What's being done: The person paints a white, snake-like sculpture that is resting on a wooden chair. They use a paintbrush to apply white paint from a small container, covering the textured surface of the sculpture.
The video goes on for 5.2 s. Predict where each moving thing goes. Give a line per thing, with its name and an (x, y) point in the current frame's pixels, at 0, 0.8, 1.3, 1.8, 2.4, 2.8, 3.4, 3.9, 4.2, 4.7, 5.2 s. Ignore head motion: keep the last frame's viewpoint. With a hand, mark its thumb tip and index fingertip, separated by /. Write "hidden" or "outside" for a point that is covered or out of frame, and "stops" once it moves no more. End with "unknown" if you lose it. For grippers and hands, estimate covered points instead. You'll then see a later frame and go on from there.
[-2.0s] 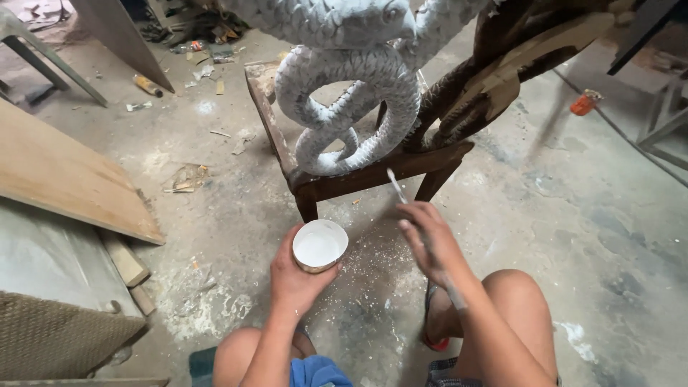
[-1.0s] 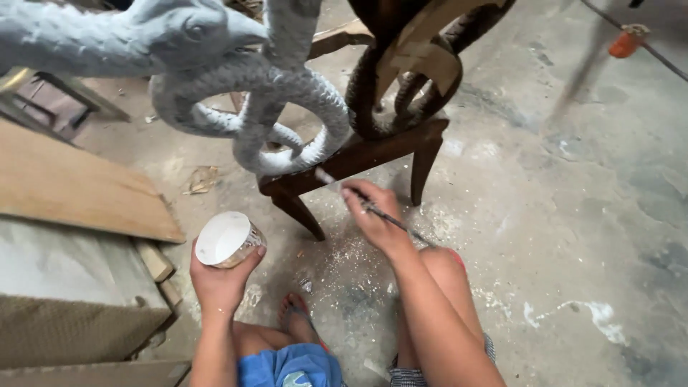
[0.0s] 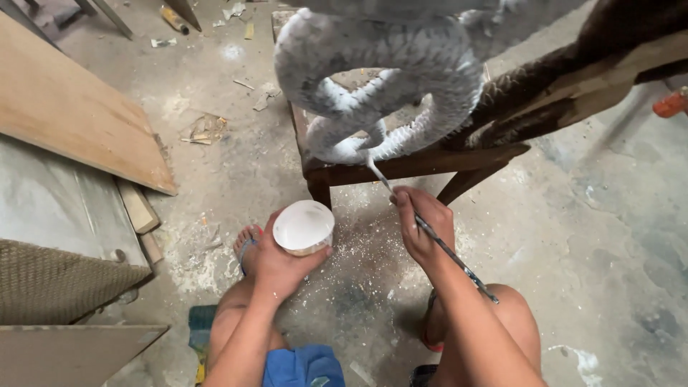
small cup of white paint: (303, 229) (314, 239) (320, 240) (327, 240) (343, 251) (333, 232) (338, 238) (332, 240) (330, 243) (332, 240) (332, 238)
long thin paintbrush: (428, 229) (438, 229) (431, 225) (469, 244) (469, 233) (493, 230) (410, 231) (398, 225) (403, 226) (392, 231) (387, 232)
left hand: (330, 250)/(292, 209) (332, 264)/(302, 218) (335, 268)/(309, 222) (336, 270)/(315, 224) (347, 279)/(331, 231) (344, 260)/(320, 214) (340, 269)/(323, 222) stops
right hand: (401, 192)/(391, 190) (405, 186)/(396, 184) (401, 183)/(391, 176) (396, 221)/(394, 217) (396, 234)/(395, 244) (449, 214)/(435, 215) (393, 207)/(401, 188) (386, 192)/(395, 179) (389, 186)/(396, 174) (380, 199)/(389, 186) (374, 196)/(384, 187)

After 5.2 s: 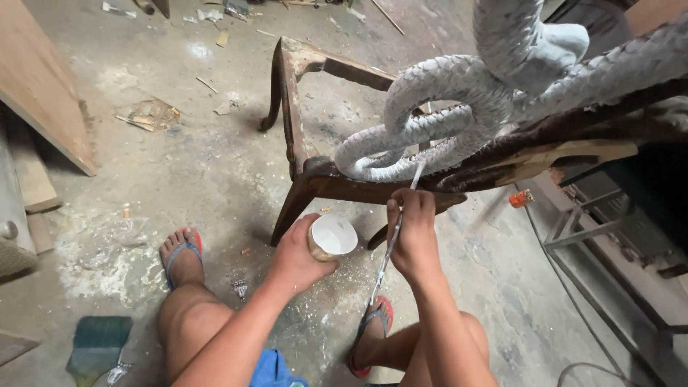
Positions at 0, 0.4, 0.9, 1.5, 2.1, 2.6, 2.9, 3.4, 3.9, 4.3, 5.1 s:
small cup of white paint: (332, 238) (335, 241) (340, 242) (347, 246) (343, 239) (342, 241) (336, 241) (333, 242) (332, 243) (333, 243) (338, 244)
long thin paintbrush: (394, 233) (406, 233) (403, 232) (466, 255) (451, 245) (405, 246) (396, 233) (389, 225) (407, 235) (408, 248) (401, 254)
left hand: (333, 266)/(320, 222) (339, 269)/(324, 226) (342, 270)/(330, 225) (343, 271)/(337, 228) (345, 262)/(333, 218) (343, 264)/(332, 220) (335, 267)/(325, 222) (332, 269)/(321, 224) (332, 269)/(320, 223) (333, 270)/(321, 225) (342, 270)/(326, 226)
right hand: (393, 202)/(396, 198) (402, 200)/(404, 195) (402, 201)/(402, 197) (396, 233)/(383, 249) (416, 230)/(400, 238) (395, 218)/(404, 197) (391, 200)/(403, 186) (382, 195)/(393, 184) (402, 200)/(412, 184) (396, 212)/(400, 194) (392, 225)/(392, 205)

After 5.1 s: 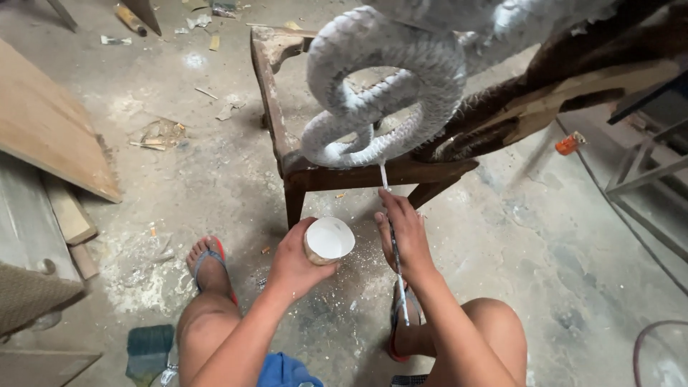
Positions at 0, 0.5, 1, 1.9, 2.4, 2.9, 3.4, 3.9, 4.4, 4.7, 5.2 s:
small cup of white paint: (328, 241) (325, 241) (326, 241) (325, 244) (325, 244) (334, 248) (310, 232) stops
long thin paintbrush: (394, 243) (400, 246) (425, 237) (368, 244) (446, 245) (444, 233) (433, 225) (447, 220) (441, 213) (396, 210) (397, 212)
left hand: (334, 267)/(314, 223) (336, 265)/(314, 220) (339, 267)/(317, 223) (337, 268)/(315, 223) (334, 268)/(312, 223) (342, 275)/(324, 229) (325, 256)/(298, 215) stops
right hand: (378, 214)/(379, 190) (377, 219)/(373, 199) (410, 202)/(395, 185) (351, 222)/(348, 201) (385, 223)/(376, 221) (387, 234)/(380, 240) (408, 211)/(397, 207) (436, 195)/(431, 169) (429, 185)/(418, 164) (386, 190)/(374, 175) (397, 187)/(385, 172)

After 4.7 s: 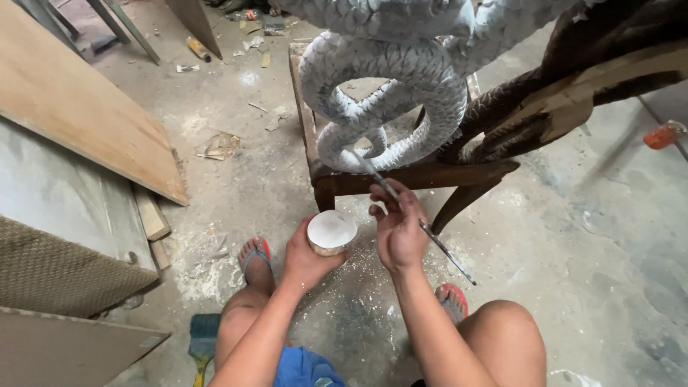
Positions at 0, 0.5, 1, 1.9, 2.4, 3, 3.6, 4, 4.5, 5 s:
long thin paintbrush: (413, 215) (416, 217) (414, 211) (410, 222) (407, 219) (406, 216) (402, 215) (390, 223) (404, 215) (415, 219)
right hand: (403, 195)/(390, 180) (415, 191)/(403, 177) (415, 195)/(402, 179) (402, 200)/(393, 182) (395, 195)/(385, 182) (393, 195)/(381, 182) (393, 197)/(380, 186) (379, 204)/(367, 193) (390, 196)/(378, 184) (398, 200)/(384, 190)

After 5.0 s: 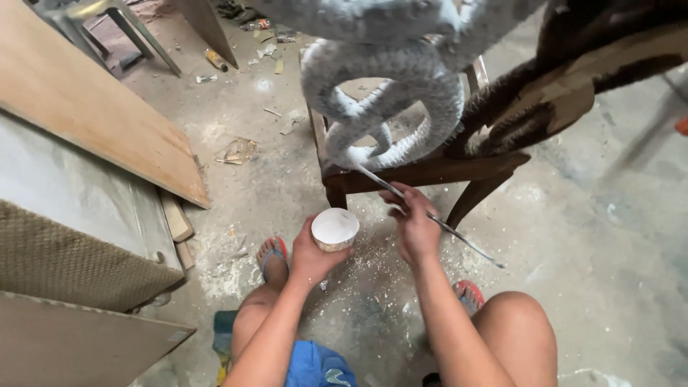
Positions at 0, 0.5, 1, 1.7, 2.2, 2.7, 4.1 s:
long thin paintbrush: (423, 212) (377, 208) (446, 202) (415, 213) (404, 220) (420, 220) (397, 232)
left hand: (353, 250)/(325, 215) (356, 257)/(338, 218) (349, 254)/(325, 216) (342, 248)/(317, 213) stops
right hand: (406, 194)/(391, 184) (348, 225)/(353, 225) (409, 202)/(406, 207) (399, 195)/(389, 187) (392, 200)/(384, 191) (412, 193)/(398, 181) (377, 205)/(372, 191)

